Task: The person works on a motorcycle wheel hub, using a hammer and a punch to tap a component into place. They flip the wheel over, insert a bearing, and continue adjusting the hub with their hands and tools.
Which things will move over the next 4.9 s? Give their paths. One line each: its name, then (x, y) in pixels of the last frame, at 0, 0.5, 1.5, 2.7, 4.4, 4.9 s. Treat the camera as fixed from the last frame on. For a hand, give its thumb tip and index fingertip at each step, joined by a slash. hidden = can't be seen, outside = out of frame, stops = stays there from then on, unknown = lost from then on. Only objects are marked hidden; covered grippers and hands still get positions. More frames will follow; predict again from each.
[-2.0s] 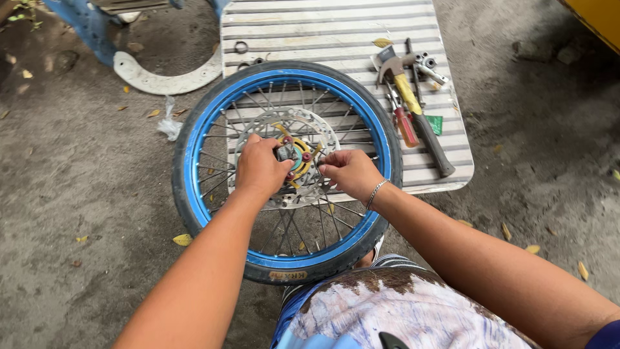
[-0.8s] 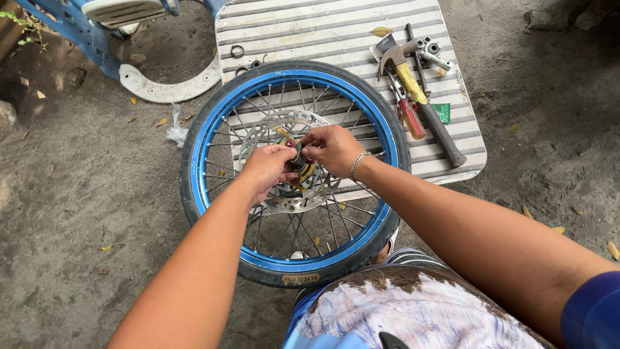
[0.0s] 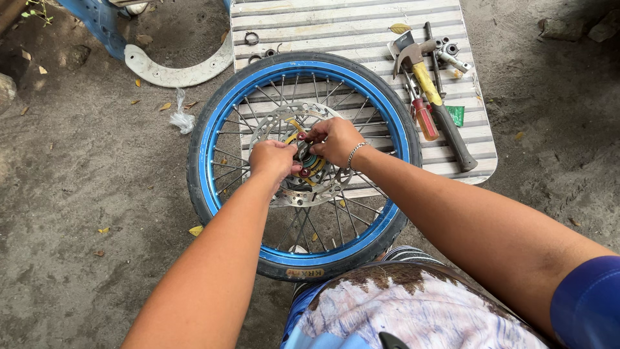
blue-rimmed spoked motorcycle wheel: (304, 165) (307, 165) (321, 162) (303, 188) (303, 152) (341, 202)
left hand: (295, 147)/(293, 151) (302, 151)/(292, 153) (347, 163)/(341, 159) (226, 266)/(240, 239) unknown
right hand: (313, 152)/(307, 140) (317, 156)/(314, 146) (423, 78)/(426, 76) (291, 216)/(290, 187) (325, 121)/(335, 122) (349, 215)/(328, 193)

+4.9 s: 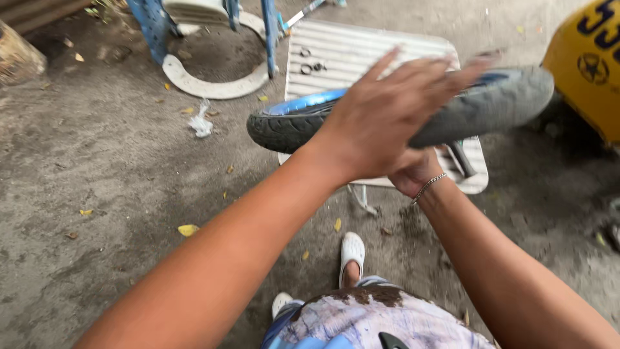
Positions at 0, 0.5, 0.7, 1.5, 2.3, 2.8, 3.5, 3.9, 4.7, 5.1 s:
blue-rimmed spoked motorcycle wheel: (399, 109) (379, 153) (374, 147) (332, 136) (341, 130) stops
claw hammer with yellow and black handle: (455, 150) (455, 150) (455, 150) (455, 150) (455, 150) (455, 150) (459, 130) (478, 107) (462, 114) (464, 115)
red-handled screwdriver used as a punch: (439, 131) (439, 131) (439, 131) (439, 131) (446, 125) (465, 89) (358, 86) (357, 109) (354, 106) (356, 95)
left hand: (427, 144)/(470, 58) (294, 173)/(277, 186) (299, 172)/(304, 184) (266, 162)/(275, 175) (357, 132)/(341, 122) (465, 110)/(483, 76) (372, 88)/(364, 74) (370, 110)/(360, 102) (362, 114)/(361, 108) (365, 105)/(362, 100)
right hand: (399, 127)/(381, 118) (365, 180)/(363, 176) (362, 175)/(358, 171) (419, 216)/(416, 218) (444, 139)/(450, 141) (472, 105)/(462, 118) (462, 147)/(475, 143) (480, 127)/(479, 130) (462, 134)/(462, 135) (463, 135)/(463, 138)

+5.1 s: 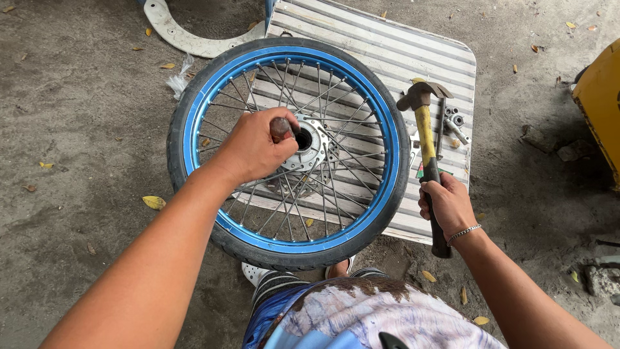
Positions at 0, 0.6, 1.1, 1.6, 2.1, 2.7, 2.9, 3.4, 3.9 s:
claw hammer with yellow and black handle: (429, 162) (429, 162) (421, 168) (385, 201) (359, 225) (317, 246) (348, 250) (325, 231) (322, 222)
red-handled screwdriver used as a punch: (282, 129) (279, 133) (282, 154) (290, 146) (287, 136) (297, 142) (303, 145) (302, 138) (302, 125)
left hand: (293, 143)/(294, 134) (291, 146)/(292, 136) (290, 165)/(295, 153) (299, 161)/(302, 142) (296, 154)/(293, 140) (305, 161)/(306, 144) (307, 162)/(310, 144) (307, 156)/(309, 138) (305, 149)/(306, 130)
right hand: (423, 184)/(424, 186) (423, 185)/(422, 186) (407, 182)/(412, 193) (369, 215)/(374, 220) (333, 247)/(343, 244) (279, 248)/(290, 253) (278, 271)/(278, 273) (279, 235)/(289, 239) (275, 219)/(285, 226)

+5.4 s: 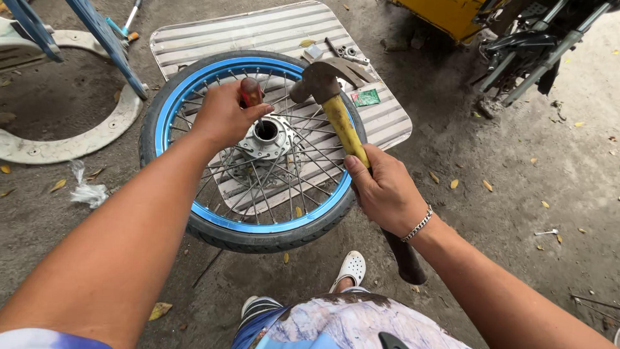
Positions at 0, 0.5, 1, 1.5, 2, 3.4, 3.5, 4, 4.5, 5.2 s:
claw hammer with yellow and black handle: (361, 165) (370, 158) (363, 149) (380, 158) (378, 147) (365, 120) (362, 119) (357, 120) (354, 123) (361, 125)
red-handled screwdriver used as a punch: (252, 94) (252, 97) (260, 102) (231, 93) (249, 109) (252, 136) (249, 139) (246, 141) (250, 131) (251, 121)
left hand: (272, 111)/(255, 108) (270, 111)/(256, 105) (276, 117)/(261, 110) (256, 107)/(245, 99) (270, 119)/(262, 111) (267, 141)/(270, 131) (267, 144)/(270, 134) (262, 144)/(265, 134) (263, 140)/(267, 132) (263, 134)/(266, 126)
right hand: (346, 157)/(348, 170) (355, 151)/(358, 167) (350, 144)/(352, 160) (368, 150)/(367, 165) (365, 138)/(363, 154) (352, 112)/(357, 130) (350, 112)/(356, 130) (344, 114)/(352, 132) (342, 118)/(348, 135) (348, 119)/(354, 137)

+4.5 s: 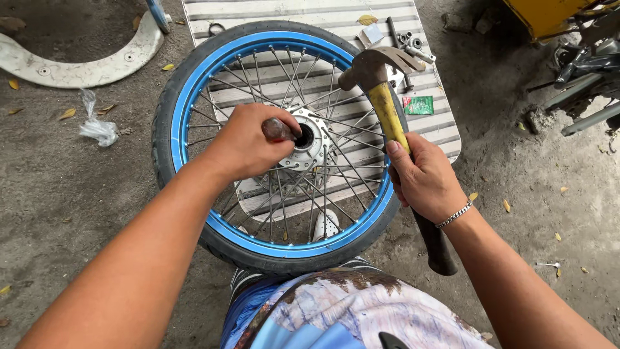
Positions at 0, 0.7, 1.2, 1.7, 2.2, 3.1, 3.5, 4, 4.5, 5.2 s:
claw hammer with yellow and black handle: (402, 152) (409, 157) (411, 152) (413, 151) (409, 151) (408, 152) (410, 152) (411, 152) (409, 150) (432, 132)
red-handled screwdriver used as a punch: (277, 130) (280, 116) (290, 115) (281, 120) (273, 143) (274, 125) (280, 128) (279, 108) (309, 90) (337, 94)
left hand: (290, 144)/(296, 134) (291, 136)/(297, 124) (300, 133)/(304, 122) (295, 137)/(299, 128) (291, 153)/(293, 139) (285, 148)/(293, 138) (295, 146)/(300, 136) (301, 124)/(298, 112) (317, 115)/(309, 88) (340, 120)/(330, 97)
right hand: (389, 142)/(390, 163) (396, 145)/(396, 165) (400, 141)/(397, 160) (401, 140)/(398, 159) (396, 140)/(394, 160) (396, 140)/(393, 160) (397, 139)/(395, 158) (398, 140)/(396, 159) (395, 140)/(395, 159) (429, 122)/(414, 145)

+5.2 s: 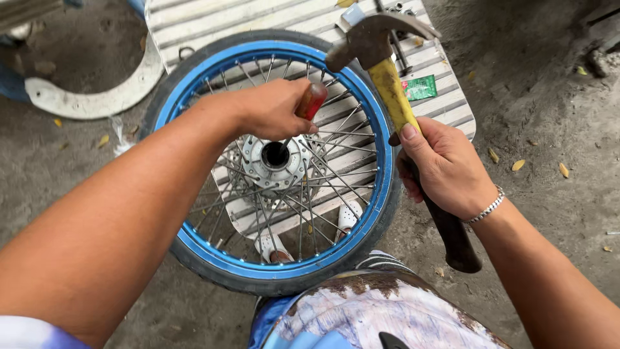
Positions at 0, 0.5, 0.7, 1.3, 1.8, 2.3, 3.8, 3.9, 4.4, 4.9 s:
claw hammer with yellow and black handle: (412, 136) (414, 133) (402, 137) (422, 141) (427, 137) (423, 143) (421, 147) (419, 148) (419, 158) (415, 165)
red-handled screwdriver used as a punch: (310, 103) (310, 100) (312, 104) (308, 97) (269, 98) (250, 111) (243, 125) (243, 123) (250, 113) (253, 106)
left hand: (316, 131)/(305, 106) (317, 131)/(309, 109) (319, 133)/(311, 108) (317, 127)/(312, 107) (287, 126)/(278, 109) (267, 140)/(264, 118) (263, 145)/(259, 127) (261, 144)/(261, 127) (270, 133)/(260, 116) (272, 129)/(263, 112)
right hand: (406, 125)/(395, 151) (399, 126)/(390, 153) (394, 124)/(391, 153) (405, 125)/(399, 154) (415, 118)/(410, 153) (415, 125)/(409, 156) (410, 128)/(400, 157) (409, 130)/(399, 159) (408, 137)/(401, 168) (402, 145)/(397, 173)

